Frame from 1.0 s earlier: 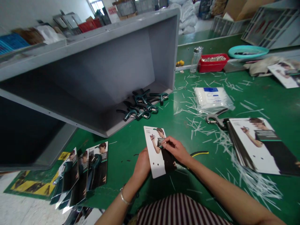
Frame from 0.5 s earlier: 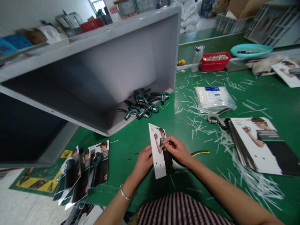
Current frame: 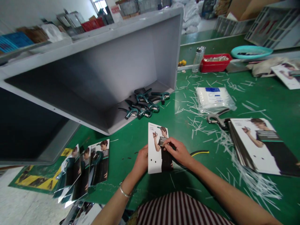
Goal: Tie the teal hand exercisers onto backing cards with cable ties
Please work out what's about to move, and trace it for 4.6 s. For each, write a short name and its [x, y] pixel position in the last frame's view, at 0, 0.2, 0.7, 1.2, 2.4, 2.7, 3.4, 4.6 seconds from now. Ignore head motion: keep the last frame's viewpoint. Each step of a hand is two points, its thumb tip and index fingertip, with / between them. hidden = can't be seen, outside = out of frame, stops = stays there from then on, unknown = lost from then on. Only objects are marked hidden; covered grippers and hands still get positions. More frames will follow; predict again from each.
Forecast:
printed backing card: [159, 149] [160, 148] [159, 146] [157, 149] [163, 136] [180, 155] [165, 164] hidden
white cable tie: [164, 145] [162, 144] [160, 144] [161, 152] hidden hidden hidden hidden
white cable tie: hidden hidden hidden hidden [185, 125] [193, 130] [164, 146] [161, 130]
left hand: [156, 153]/[159, 154] [156, 153]/[160, 152] [155, 149]/[155, 141] [155, 148]/[152, 140] [152, 142]/[151, 136] [159, 143]/[160, 139] [149, 147]/[153, 145] unknown
right hand: [166, 146]/[165, 147] [166, 146]/[164, 146] [165, 149]/[160, 149] [179, 139]/[177, 140] [195, 112]/[195, 114] [196, 129]/[195, 127] [168, 146]/[164, 143] [161, 131]/[162, 131]

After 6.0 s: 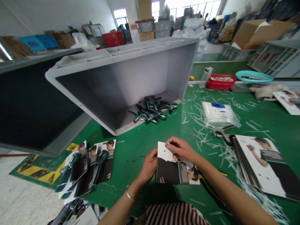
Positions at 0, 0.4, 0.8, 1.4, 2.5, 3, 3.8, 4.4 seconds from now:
printed backing card: [176, 166] [176, 167] [175, 172] [170, 149] [170, 142] [168, 142] stops
teal hand exerciser: hidden hidden hidden [161, 116] [166, 135] [167, 141] stops
white cable tie: [166, 146] [166, 147] [161, 154] hidden hidden hidden hidden hidden
left hand: [163, 154]/[164, 151] [161, 154]/[162, 151] [158, 152]/[158, 150] [160, 155]/[158, 153] [160, 136]/[163, 132] [164, 135]/[167, 133] [167, 136]/[168, 136] [167, 136]/[168, 136]
right hand: [168, 146]/[167, 146] [167, 149]/[166, 148] [162, 158]/[161, 157] [170, 121]/[167, 117] [170, 134]/[169, 132] [171, 146]/[170, 144] [169, 141]/[169, 144] [169, 141]/[169, 144]

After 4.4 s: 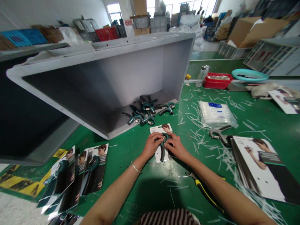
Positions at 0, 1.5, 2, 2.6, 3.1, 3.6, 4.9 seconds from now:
teal hand exerciser: [164, 142] [164, 143] [164, 142] [164, 136] [163, 140] stops
left hand: [163, 139]/[164, 139] [163, 139]/[164, 139] [163, 139]/[164, 139] [167, 144]/[167, 147] [160, 154]/[159, 151] [157, 154]/[159, 154] [163, 149]/[163, 152]
right hand: [165, 144]/[165, 147] [165, 144]/[165, 147] [164, 144]/[165, 147] [167, 139]/[166, 136] [165, 155]/[166, 155] [166, 148]/[162, 149] [164, 150]/[165, 150]

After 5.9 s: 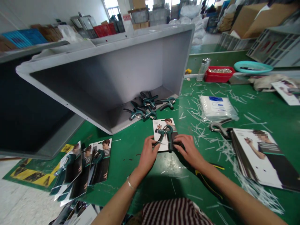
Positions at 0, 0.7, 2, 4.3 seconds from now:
printed backing card: [165, 135] [172, 145] [157, 132] outside
teal hand exerciser: [166, 134] [172, 147] [158, 132] outside
yellow-handled cutting pliers: [203, 173] [207, 159] [180, 165] hidden
bunch of carded hand exercisers: [83, 167] [83, 167] [83, 167] [33, 213]
left hand: [158, 144]/[156, 143] [169, 149]/[165, 144] [158, 143]/[155, 138] outside
right hand: [178, 149]/[177, 144] [199, 161]/[193, 150] [174, 165]/[174, 151] outside/[42, 198]

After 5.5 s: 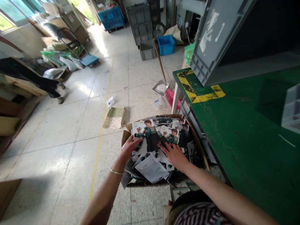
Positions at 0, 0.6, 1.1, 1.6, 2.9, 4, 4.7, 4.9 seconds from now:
printed backing card: [145, 135] [132, 149] [150, 140] [151, 137] [153, 139] hidden hidden hidden
teal hand exerciser: [145, 136] [131, 149] [150, 139] [150, 137] [153, 139] hidden hidden hidden
left hand: [142, 139]/[140, 136] [130, 149]/[130, 145] [153, 142]/[151, 133] [157, 140]/[156, 132] [151, 180]/[154, 169] outside outside outside
right hand: [168, 156]/[161, 145] [176, 149]/[172, 145] [176, 155]/[175, 144] [184, 171]/[176, 159] [212, 210]/[200, 202] outside outside unknown

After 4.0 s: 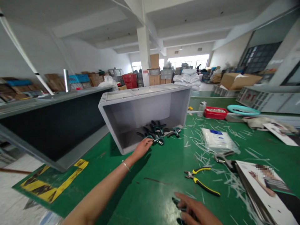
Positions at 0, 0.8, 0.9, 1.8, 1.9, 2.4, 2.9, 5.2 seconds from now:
yellow-handled cutting pliers: [197, 178] [197, 178] [197, 178] [197, 178] [197, 178] [199, 179] [269, 184] outside
stack of printed backing cards: [267, 191] [267, 191] [267, 191] [288, 200] [291, 202] [154, 180] [181, 186] [186, 182]
left hand: [153, 143]/[154, 142] [161, 130]/[161, 129] [164, 133]/[161, 129] [282, 199]/[278, 207] [275, 197]/[267, 198] [157, 177]/[152, 172] [174, 176]/[167, 167] [174, 173]/[172, 165]
right hand: [184, 202]/[177, 186] [168, 138]/[170, 131] [201, 149]/[201, 140] unknown

